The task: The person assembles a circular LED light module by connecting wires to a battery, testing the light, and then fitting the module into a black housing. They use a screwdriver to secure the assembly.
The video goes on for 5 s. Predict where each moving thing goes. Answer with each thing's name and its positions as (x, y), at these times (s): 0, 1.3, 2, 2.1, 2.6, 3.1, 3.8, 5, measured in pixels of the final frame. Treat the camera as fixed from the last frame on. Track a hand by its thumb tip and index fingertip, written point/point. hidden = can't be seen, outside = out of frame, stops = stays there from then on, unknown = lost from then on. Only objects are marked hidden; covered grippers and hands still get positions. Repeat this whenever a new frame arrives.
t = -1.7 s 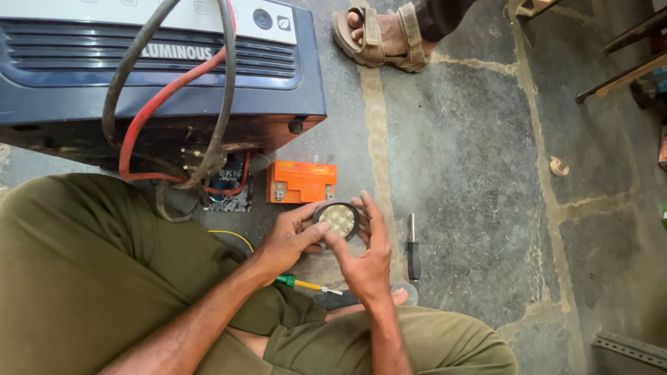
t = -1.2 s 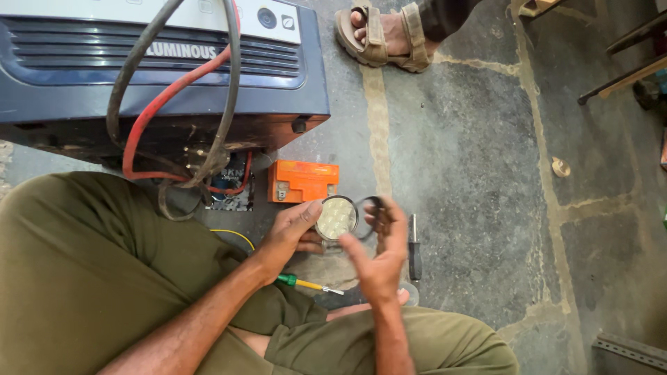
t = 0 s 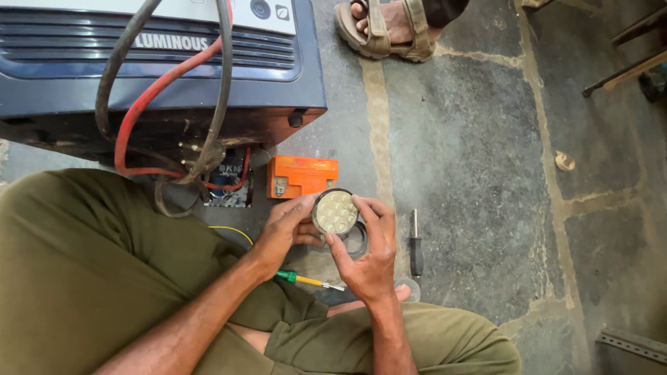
left hand: (307, 200)/(329, 201) (321, 219)/(331, 198) (327, 230)/(334, 199) (327, 231)/(334, 199) (328, 232)/(337, 200) (326, 233)/(337, 201) (330, 236)/(339, 204) (327, 229)/(333, 197)
right hand: (330, 235)/(354, 199) (328, 236)/(351, 201) (329, 238)/(354, 206) (329, 238)/(354, 206) (330, 236)/(355, 210) (331, 236)/(354, 214) (334, 235)/(354, 220) (329, 238)/(350, 203)

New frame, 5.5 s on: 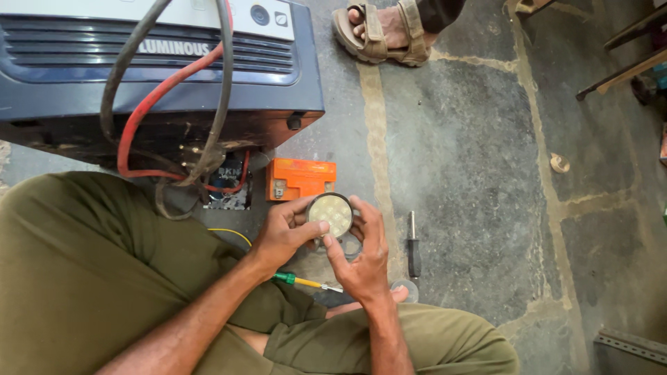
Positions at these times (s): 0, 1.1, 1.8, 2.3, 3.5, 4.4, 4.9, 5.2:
black bezel ring: (347, 242) (347, 242) (347, 242) (347, 242) (337, 220) stops
left hand: (325, 226)/(330, 202) (322, 224)/(330, 205) (319, 220)/(329, 205) (317, 214)/(328, 203) (309, 202)/(333, 206) (321, 215)/(332, 200) stops
right hand: (329, 236)/(355, 198) (351, 225)/(354, 210) (350, 224)/(353, 212) (339, 243)/(366, 209) (325, 244)/(370, 192) (322, 243)/(365, 190) (324, 241)/(357, 195) (354, 221)/(356, 199)

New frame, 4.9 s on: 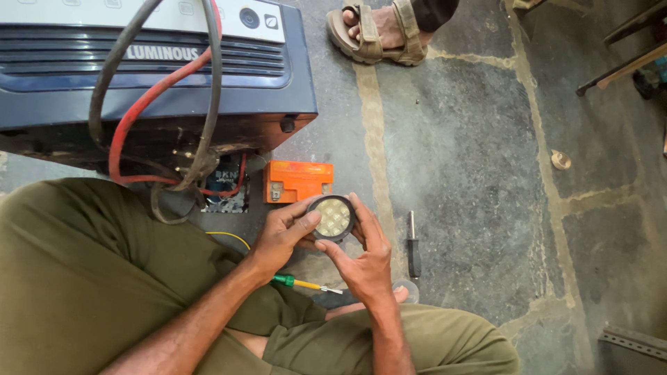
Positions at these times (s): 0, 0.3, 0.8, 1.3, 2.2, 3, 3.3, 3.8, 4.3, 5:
round LED light module: (331, 218) (332, 218) (336, 227) (337, 221) (332, 217) (334, 214) (334, 216) (338, 222) (342, 230) (337, 220)
black bezel ring: (331, 218) (332, 219) (336, 228) (337, 222) (332, 218) (334, 214) (335, 216) (339, 222) (343, 230) (339, 220)
left hand: (315, 214)/(328, 200) (315, 214)/(327, 199) (320, 219)/(335, 205) (323, 220)/(334, 201) (322, 222)/(323, 204) (325, 237)/(320, 186) (321, 237)/(324, 189) (332, 248)/(331, 194) (335, 257)/(338, 202) (329, 244)/(329, 194)
right hand: (321, 242)/(353, 195) (352, 222)/(353, 200) (360, 229)/(358, 213) (361, 225)/(357, 208) (353, 223)/(357, 206) (330, 232)/(358, 200) (320, 234)/(358, 199) (348, 222)/(362, 207) (365, 222)/(367, 219) (326, 231)/(361, 199)

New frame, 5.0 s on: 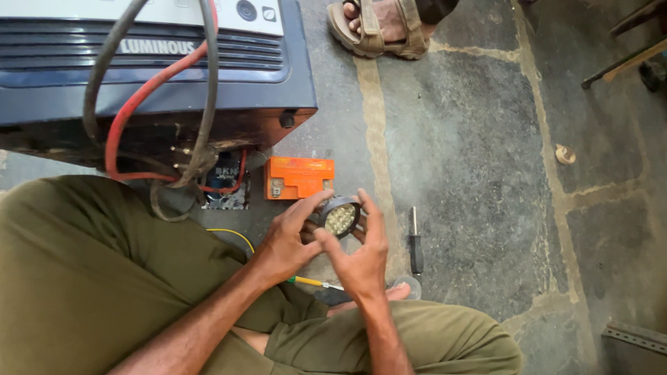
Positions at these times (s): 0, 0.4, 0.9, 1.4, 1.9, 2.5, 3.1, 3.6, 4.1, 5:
round LED light module: (339, 217) (341, 219) (342, 220) (343, 222) (345, 224) (336, 220) (332, 220) (328, 210) (321, 203) (317, 204)
black bezel ring: (341, 217) (343, 219) (343, 220) (343, 222) (345, 224) (336, 220) (332, 220) (328, 210) (321, 203) (317, 204)
left hand: (331, 241)/(331, 190) (332, 243)/(337, 191) (336, 244)/(339, 194) (336, 246)/(338, 197) (328, 244)/(340, 197) (322, 219)/(332, 194) (318, 209)/(327, 204) (307, 203)/(318, 193) (301, 198)/(310, 185) (299, 200)/(307, 186)
right hand: (328, 228)/(363, 195) (325, 231)/(361, 193) (324, 230)/(360, 196) (320, 229)/(360, 199) (321, 230)/(364, 199) (336, 221)/(355, 195) (354, 216)/(349, 199) (373, 218)/(374, 213) (338, 245)/(336, 237) (344, 226)/(344, 218)

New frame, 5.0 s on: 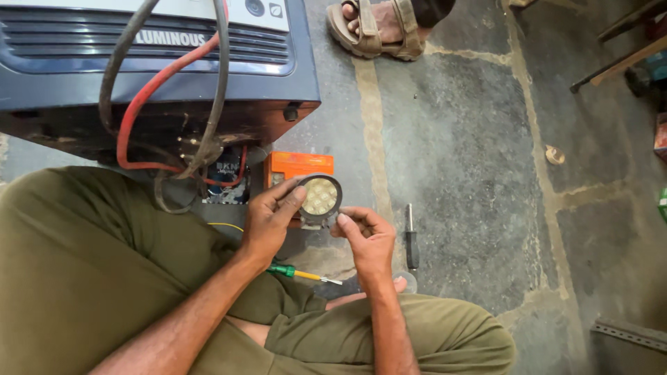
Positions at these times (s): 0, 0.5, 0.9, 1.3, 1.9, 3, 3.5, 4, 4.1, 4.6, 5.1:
round LED light module: (318, 196) (316, 191) (320, 192) (322, 192) (325, 194) (312, 182) stops
black bezel ring: (318, 196) (316, 191) (320, 192) (322, 192) (325, 193) (312, 182) stops
green screwdriver handle: (281, 270) (281, 270) (281, 270) (281, 270) (281, 270) hidden (321, 228) (426, 225) (432, 235) (428, 236) (333, 228)
yellow screwdriver shaft: (315, 277) (315, 277) (315, 277) (315, 277) (315, 277) hidden hidden (365, 215) (370, 216) (366, 217) (359, 224)
left hand: (301, 191)/(308, 179) (317, 204)/(308, 174) (323, 209)/(309, 168) (325, 211)/(320, 171) (326, 214)/(330, 175) (318, 204)/(311, 166) (317, 203)/(312, 166) (326, 214)/(313, 165) (326, 216)/(314, 166) (326, 213)/(315, 169) (321, 211)/(314, 167)
right hand: (344, 218)/(344, 210) (345, 221)/(344, 211) (345, 218)/(346, 208) (338, 216)/(341, 208) (341, 216)/(342, 208) (287, 275)/(281, 259) (325, 245)/(328, 226) (408, 223)/(469, 211) (418, 228)/(473, 224) (418, 233)/(473, 228) (340, 235)/(347, 206)

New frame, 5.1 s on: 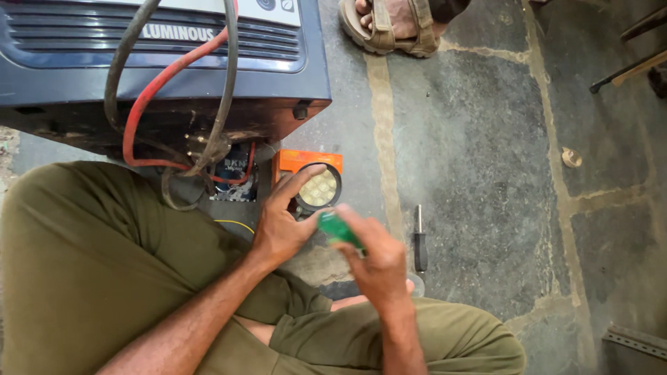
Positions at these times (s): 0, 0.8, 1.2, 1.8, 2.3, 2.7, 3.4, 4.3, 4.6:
green screwdriver handle: (340, 230) (321, 226) (312, 217) (314, 218) (315, 220) (309, 217) (311, 217) (312, 224) (314, 225)
yellow screwdriver shaft: (366, 227) (355, 239) (362, 249) (338, 248) (322, 248) (310, 247) (389, 220) (359, 230) (354, 231)
right hand: (346, 237)/(354, 207) (346, 244)/(351, 224) (346, 248)/(369, 250) (351, 232)/(350, 231) (298, 263)/(293, 249) (324, 252)/(324, 244) (445, 222)/(429, 218) (394, 229)/(389, 222) (351, 239)/(366, 222)

